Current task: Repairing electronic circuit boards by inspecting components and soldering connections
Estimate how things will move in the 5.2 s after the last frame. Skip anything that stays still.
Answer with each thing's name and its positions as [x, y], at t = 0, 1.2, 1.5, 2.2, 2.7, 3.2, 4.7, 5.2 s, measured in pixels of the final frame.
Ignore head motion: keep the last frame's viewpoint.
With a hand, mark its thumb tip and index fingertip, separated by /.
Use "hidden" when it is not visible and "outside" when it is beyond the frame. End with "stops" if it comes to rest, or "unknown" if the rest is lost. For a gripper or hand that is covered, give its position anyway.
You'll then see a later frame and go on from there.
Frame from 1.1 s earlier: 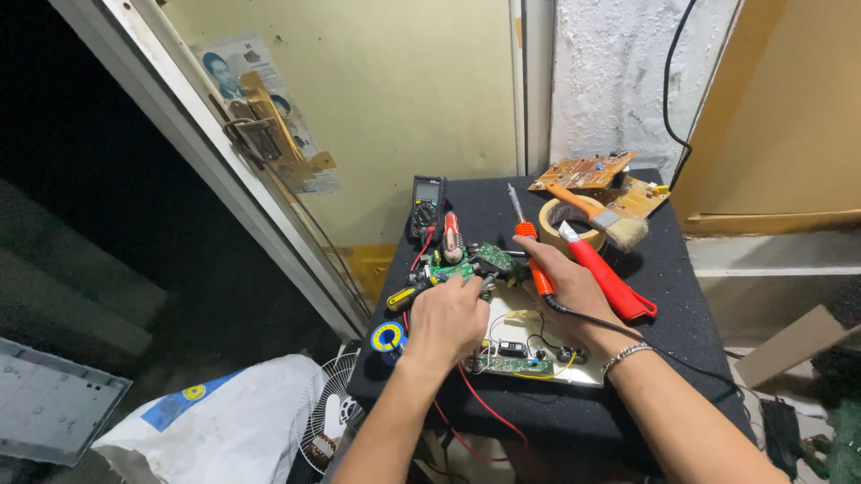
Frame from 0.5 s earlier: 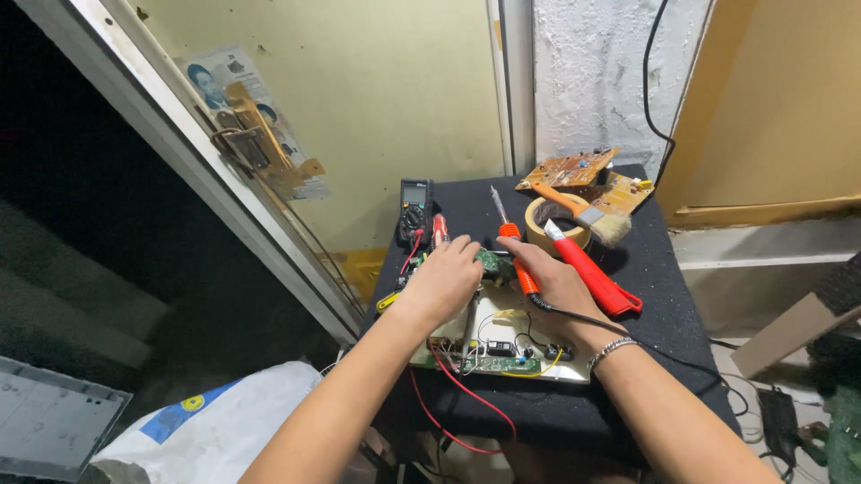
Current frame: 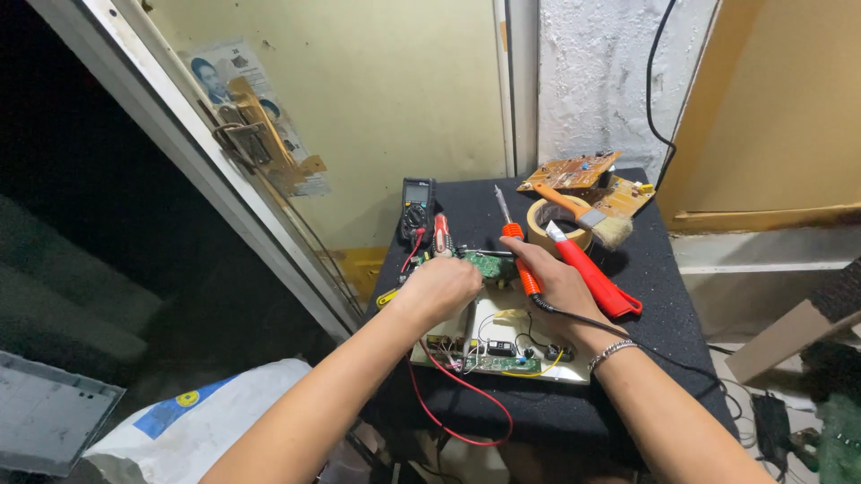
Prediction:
orange soldering iron: [518, 249] [581, 261] [572, 268] [571, 267] [572, 268] [570, 269] stops
green circuit board: [482, 266] [497, 267] [499, 266] [500, 266] [502, 266] [501, 266] [504, 267] [508, 273]
left hand: [464, 285]/[466, 285] [478, 289]/[475, 283] [479, 288]/[476, 283] [481, 291]/[477, 282] [480, 289]/[478, 281] stops
right hand: [512, 288]/[500, 238] [586, 242]/[583, 254] [571, 248]/[568, 262] [570, 249]/[566, 265] [573, 249]/[569, 264] [569, 252]/[568, 266] stops

